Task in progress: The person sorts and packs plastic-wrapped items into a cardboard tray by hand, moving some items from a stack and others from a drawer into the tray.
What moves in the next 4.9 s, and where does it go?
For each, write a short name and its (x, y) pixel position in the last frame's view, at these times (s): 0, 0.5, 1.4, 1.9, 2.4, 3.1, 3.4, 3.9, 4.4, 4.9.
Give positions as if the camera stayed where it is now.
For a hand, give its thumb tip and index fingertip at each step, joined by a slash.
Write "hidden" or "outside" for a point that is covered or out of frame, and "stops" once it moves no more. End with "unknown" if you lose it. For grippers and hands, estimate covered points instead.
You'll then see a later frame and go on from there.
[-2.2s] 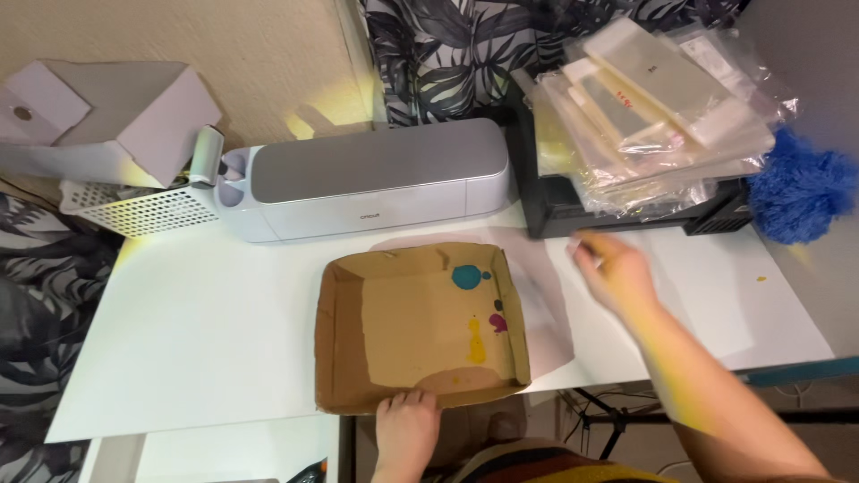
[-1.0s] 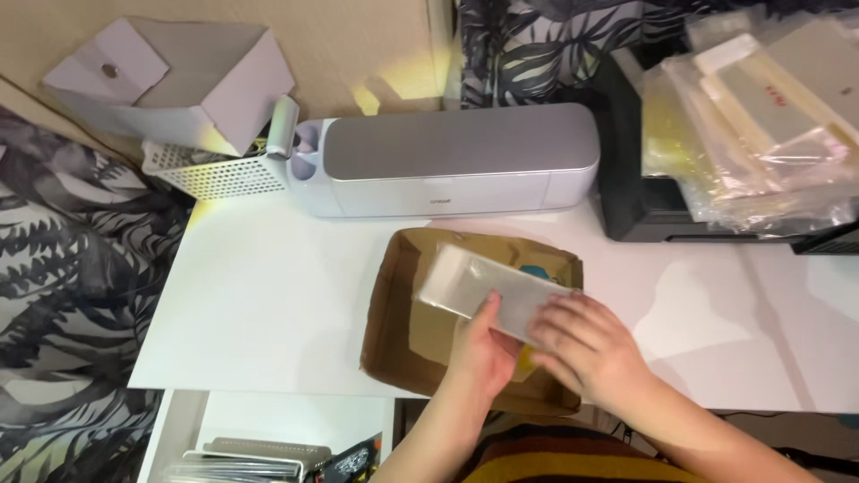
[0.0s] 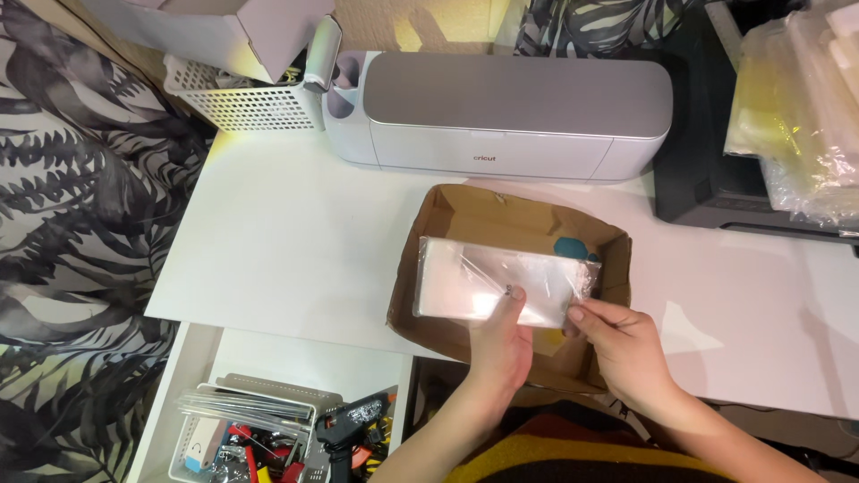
paint-stained cardboard tray: (507, 288) (507, 288) (472, 290) stops
pack of clear sleeves with small black label: (505, 283) (595, 271) (663, 282) (663, 282) (659, 285) (653, 288) (578, 267) (494, 317) (460, 305) (445, 284)
pack of clear sleeves with small black label: outside outside outside outside (630, 307) (518, 292) (501, 285) (477, 338) (453, 310) (438, 287)
left hand: (522, 297)/(515, 277) (516, 296)/(501, 264) (465, 382)/(470, 373) (486, 386)/(486, 357) (541, 311)/(577, 308) (500, 316)/(503, 297) (489, 310)/(489, 291) (420, 314)/(484, 310) (461, 332)/(454, 313) (397, 326)/(376, 306)
right hand: (573, 319)/(566, 328) (661, 292)/(672, 293) (812, 217)/(816, 214) outside (634, 331)/(634, 324) (663, 296)/(665, 283) (602, 285)/(604, 275) (539, 310)/(515, 314) (487, 297)/(491, 250) (438, 289)/(479, 274)

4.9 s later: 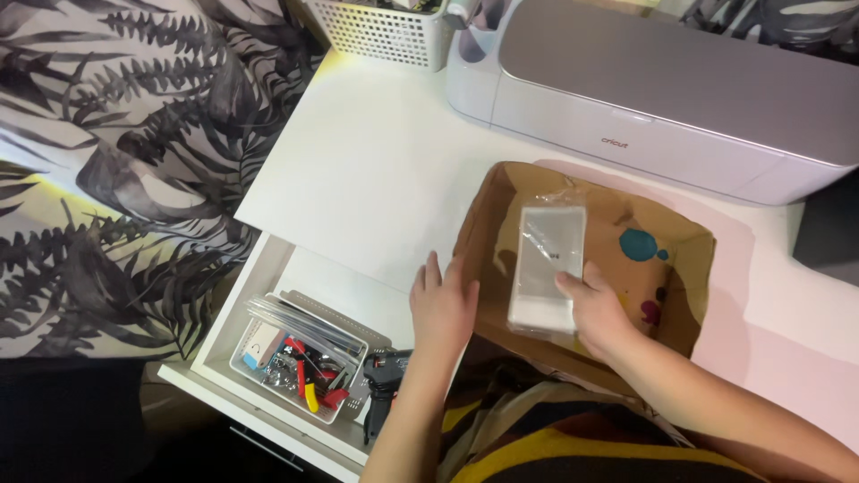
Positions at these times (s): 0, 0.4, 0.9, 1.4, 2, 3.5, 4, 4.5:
pack of clear sleeves with small black label: (549, 264) (448, 251) (391, 224) (403, 225) stops
pack of clear sleeves with small black label: (549, 267) (449, 254) (389, 227) (406, 227) stops
small sleeve pack with red writing: outside outside outside outside (831, 254) (749, 290) (668, 272) (629, 272)
pink-striped sleeve pack marked 2.25 x 4: hidden hidden hidden hidden outside (825, 286) (729, 290) (686, 288)
left hand: (479, 292)/(462, 266) (435, 282)/(416, 260) (370, 245)/(359, 228) (521, 226)/(515, 201) (742, 282)/(753, 269) (708, 298)/(722, 246) (653, 280)/(659, 272) (637, 287)/(638, 275)
right hand: (545, 268)/(583, 263) (497, 293)/(497, 260) outside outside outside outside (752, 287)/(747, 279) (720, 284)/(710, 275)

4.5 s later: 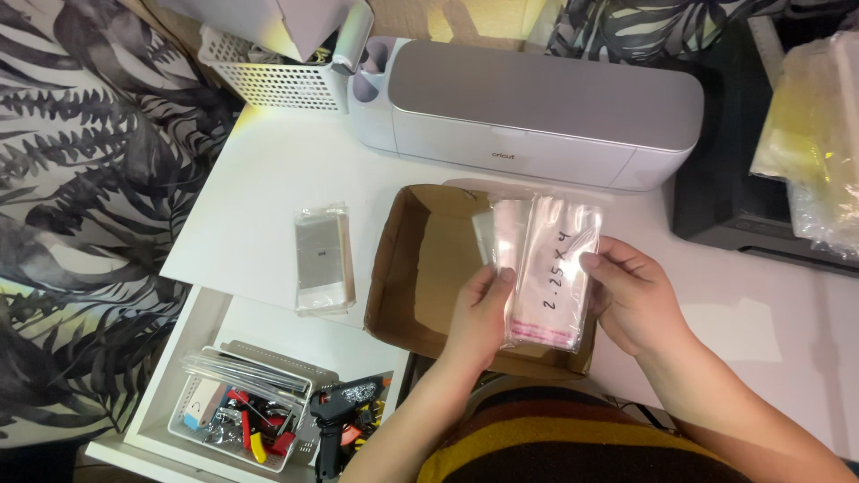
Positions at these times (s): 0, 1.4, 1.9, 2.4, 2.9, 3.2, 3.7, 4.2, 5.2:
small sleeve pack with red writing: (505, 266) (327, 249) (318, 266) (318, 266) (318, 266) (318, 266) (322, 267) (397, 282) (552, 271)
pink-striped sleeve pack marked 2.25 x 4: (554, 272) (564, 293) (537, 290) (538, 294) (522, 293) (505, 302) (503, 312) stops
pack of clear sleeves with small black label: outside outside outside outside (777, 150) (552, 252) (500, 272) (470, 274) (314, 252)
left hand: (515, 279)/(520, 268) (362, 270)/(345, 241) (542, 295)/(539, 277) (537, 294)/(540, 290) (513, 293)/(511, 282) (480, 283)/(472, 268) (334, 282)/(299, 276) (380, 290)/(385, 291) (305, 268)/(279, 235)
right hand: (586, 265)/(578, 258) (574, 294)/(566, 266) (694, 231)/(688, 224) outside (805, 209)/(808, 245) (589, 278)/(584, 270) (535, 297)/(533, 293) (503, 302)/(497, 293) (563, 295)/(560, 278)

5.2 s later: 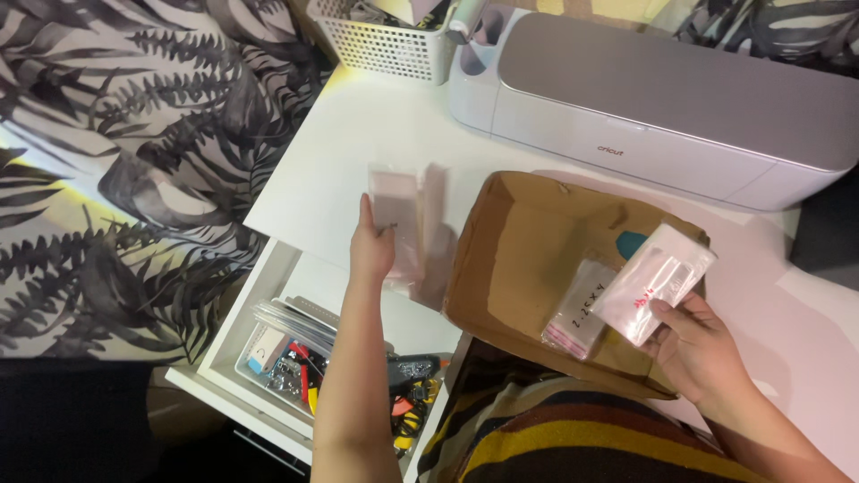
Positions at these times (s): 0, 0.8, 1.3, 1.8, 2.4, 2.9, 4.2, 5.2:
small sleeve pack with red writing: (652, 284) (652, 308) (610, 311) (730, 304) (749, 360) (758, 367) (728, 363) (709, 366)
pink-striped sleeve pack marked 2.25 x 4: (581, 309) (581, 309) (578, 309) (678, 311) (718, 358) (719, 366) stops
pack of clear sleeves with small black label: (395, 225) (408, 229) (407, 238) stops
small sleeve pack with red writing: hidden hidden hidden outside outside outside (678, 365) (700, 360)
left hand: (384, 240)/(361, 203) (438, 253)/(394, 211) (591, 303)/(570, 290) (680, 311)/(668, 293) (672, 412)/(688, 356) (664, 417)/(670, 365) (670, 360)/(680, 346) (712, 377)/(696, 337)
right hand: (658, 312)/(656, 293) (643, 329)/(684, 282) (609, 337)/(623, 303) (714, 329)/(775, 283) (745, 384)/(764, 351) outside (733, 380)/(751, 373) (719, 390)/(730, 374)

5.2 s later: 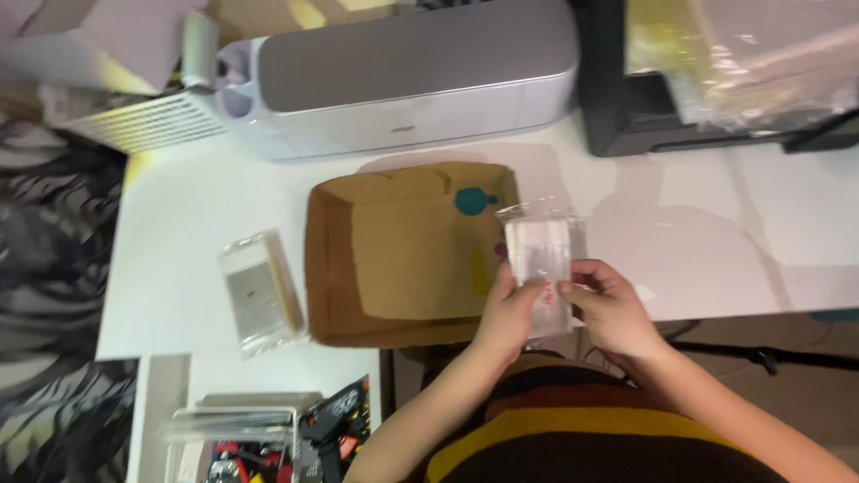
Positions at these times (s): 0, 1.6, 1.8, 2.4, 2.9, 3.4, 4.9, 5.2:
small sleeve pack with red writing: (548, 276) (198, 303) (196, 314) (196, 314) (196, 314) (196, 314) (196, 314) hidden
small sleeve pack with red writing: (540, 275) (198, 298) (188, 296) stops
zip bag with barcode label: outside outside outside outside (724, 2) (478, 269) (445, 318) (195, 344)
left hand: (546, 286)/(529, 257) (186, 304)/(169, 292) (184, 292)/(170, 274) (283, 287)/(281, 265) (442, 228)/(498, 210) (453, 283)/(478, 257) (409, 332)/(408, 326) (166, 351)/(171, 350)
right hand: (563, 292)/(567, 274) (795, 63)/(800, 59) outside (819, 2)/outside (770, 82)/(750, 88) (547, 286)/(543, 244) (493, 252)/(487, 233) (513, 234)/(500, 212)

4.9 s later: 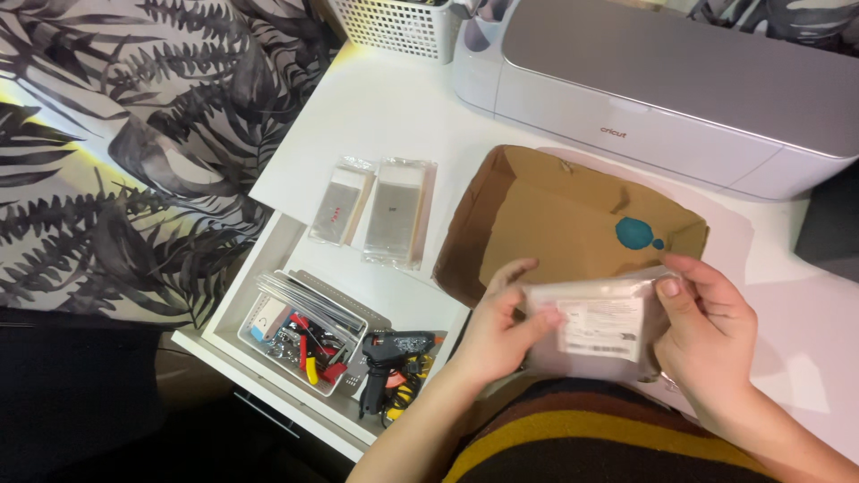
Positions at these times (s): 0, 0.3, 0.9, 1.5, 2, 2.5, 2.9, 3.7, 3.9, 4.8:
zip bag with barcode label: (597, 326) (337, 227) (319, 216) (330, 219) stops
large clear bag pack with pink strip: outside outside outside outside outside (743, 304) (672, 283) (666, 270) (655, 267) (618, 270)
left hand: (551, 319)/(547, 312) (315, 221)/(315, 222) (307, 192)/(311, 189) (481, 191)/(483, 178) (790, 281)/(769, 245) (554, 281)/(552, 277) (553, 275)/(522, 222) (647, 309)/(630, 262) (625, 300)/(649, 299) (614, 322)/(597, 323)
right hand: (670, 290)/(673, 269) (701, 284)/(698, 255) outside outside (742, 389)/(747, 377) (805, 348)/(799, 330) (741, 319)/(729, 302) (684, 315)/(680, 318) (686, 308)/(679, 313) (633, 314)/(631, 320)

